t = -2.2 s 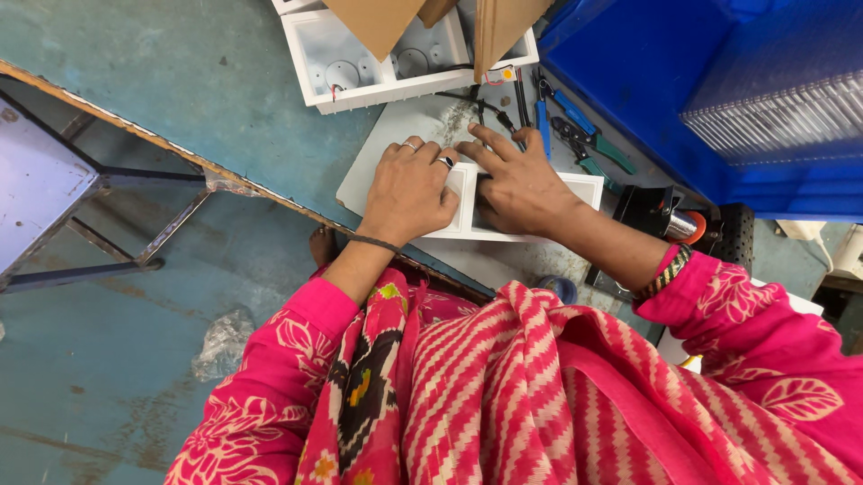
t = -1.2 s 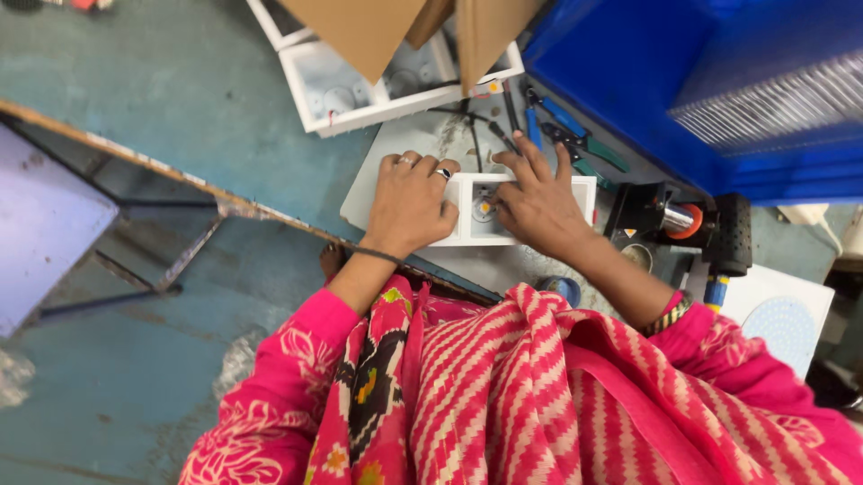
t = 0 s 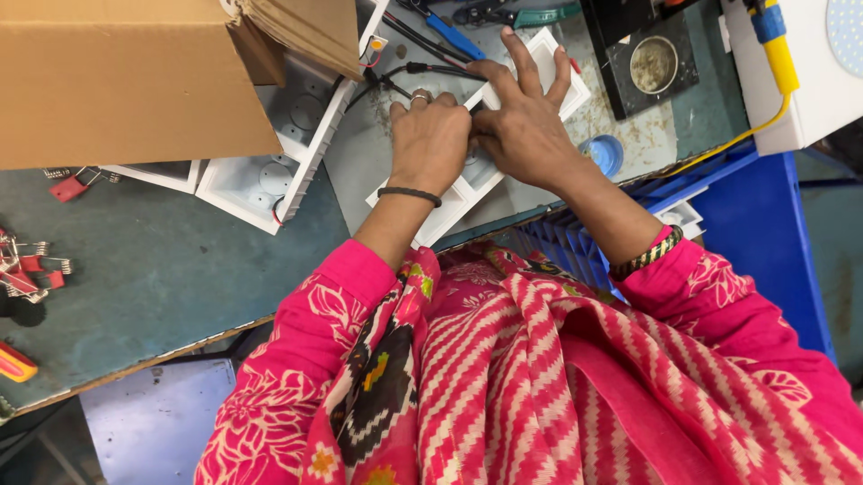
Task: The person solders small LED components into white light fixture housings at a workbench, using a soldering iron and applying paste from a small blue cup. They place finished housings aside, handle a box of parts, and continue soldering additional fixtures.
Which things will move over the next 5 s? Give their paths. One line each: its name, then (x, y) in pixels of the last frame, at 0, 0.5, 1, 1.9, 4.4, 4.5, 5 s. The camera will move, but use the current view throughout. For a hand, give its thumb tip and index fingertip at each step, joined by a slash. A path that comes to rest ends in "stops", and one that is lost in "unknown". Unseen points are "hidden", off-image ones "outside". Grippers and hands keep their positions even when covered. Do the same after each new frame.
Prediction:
white three-compartment light housing: (477, 139) (481, 142) (470, 148) (478, 148) hidden (475, 166) (477, 160)
small blue paste cup: (601, 156) (601, 156) (601, 156) (522, 141) (493, 147) stops
left hand: (466, 143)/(455, 130) (455, 145)/(455, 143) (440, 147)/(438, 145) (451, 148)/(445, 152) unknown
right hand: (474, 142)/(477, 136) (550, 120)/(553, 116) (575, 184)/(637, 140) (517, 184)/(562, 79) (507, 169)/(493, 122) stops

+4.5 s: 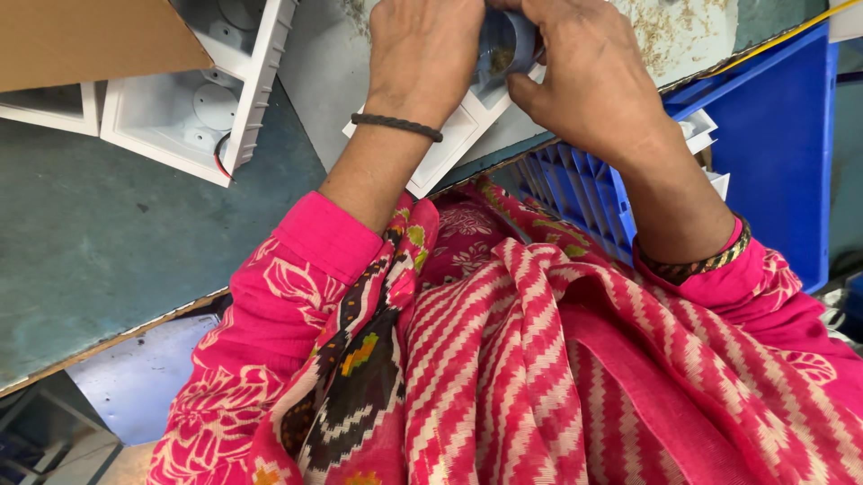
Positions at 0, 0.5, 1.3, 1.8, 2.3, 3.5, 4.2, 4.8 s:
white three-compartment light housing: (475, 74) (477, 65) (476, 69) (470, 57) (460, 52) (427, 68) (416, 73) (415, 75)
small blue paste cup: (506, 46) (504, 39) (502, 44) (502, 44) (641, 33) outside outside outside
left hand: (459, 13)/(460, 9) (451, 24)/(453, 17) (451, 18)/(452, 12) (445, 30)/(443, 24) (440, 49)/(430, 41) (404, 86)/(389, 90) (403, 96)/(388, 94) (404, 98)/(392, 91)
right hand: (517, 77)/(502, 8) (519, 71)/(501, 0) (518, 76)/(499, 6) (516, 77)/(509, 1) (617, 79)/(667, 9) (635, 30)/outside (624, 31)/outside (619, 34)/outside

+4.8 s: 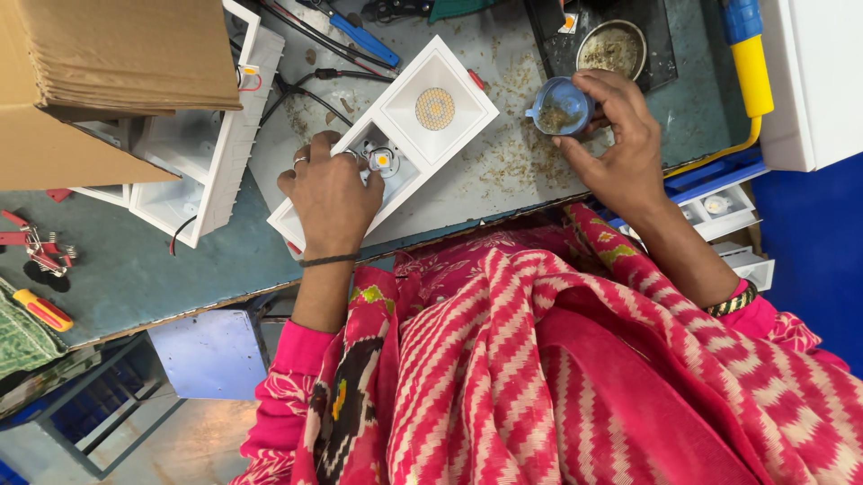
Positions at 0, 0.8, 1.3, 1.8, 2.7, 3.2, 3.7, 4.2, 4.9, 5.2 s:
white three-compartment light housing: (383, 155) (383, 155) (382, 154) (382, 156) (382, 156) (379, 153) (381, 146) (385, 149) (400, 161) (402, 162)
yellow and blue soldering iron: (748, 48) (748, 48) (748, 48) (748, 48) (748, 48) (748, 48) (742, 47) (778, 205) (450, 189) (446, 187)
right hand: (559, 137)/(576, 78) (558, 136)/(576, 77) (557, 141)/(573, 81) (557, 143)/(574, 83) (554, 144)/(571, 81) (569, 126)/(611, 68) (754, 16)/outside (749, 185)/(757, 169) (446, 198)/(444, 179) (442, 199)/(440, 180)

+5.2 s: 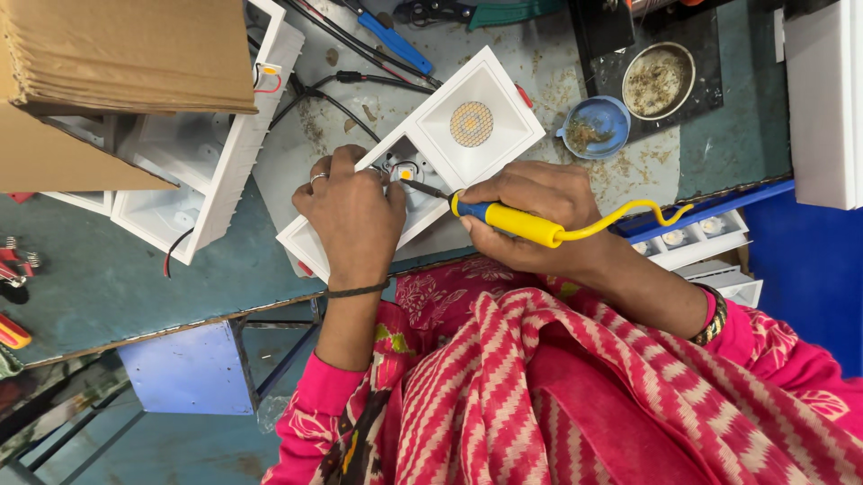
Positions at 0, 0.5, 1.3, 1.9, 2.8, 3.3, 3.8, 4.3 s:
yellow and blue soldering iron: (494, 214) (491, 215) (484, 220) (486, 221) (477, 223) (485, 224) (488, 224) (670, 225)
right hand: (469, 219)/(469, 199) (467, 220)/(467, 199) (460, 226)/(459, 204) (460, 227)/(461, 205) (454, 230)/(456, 209) (459, 231)/(461, 209) (461, 229)/(462, 207) (617, 202)/(634, 180)

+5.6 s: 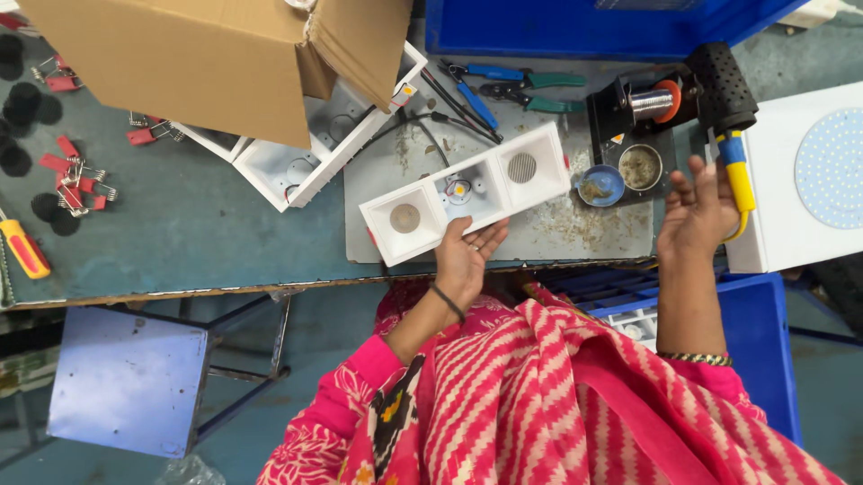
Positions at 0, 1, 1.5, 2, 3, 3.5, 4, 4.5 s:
white three-compartment light housing: (465, 193) (446, 213) (446, 213) (462, 202) (444, 200) (450, 200) (453, 203) (449, 208)
left hand: (467, 212)/(482, 208) (404, 189)/(404, 181) (444, 193)/(446, 176) (444, 267)/(417, 213) (440, 264)/(434, 214) (441, 261)/(431, 226) (436, 271)/(428, 222) (433, 268)/(433, 218)
right hand: (714, 150)/(725, 140) (607, 223)/(612, 201) (537, 235)/(532, 241) (475, 237)/(471, 224) (451, 265)/(448, 234) (456, 258)/(450, 240) (453, 256)/(447, 240) (459, 250)/(446, 229)

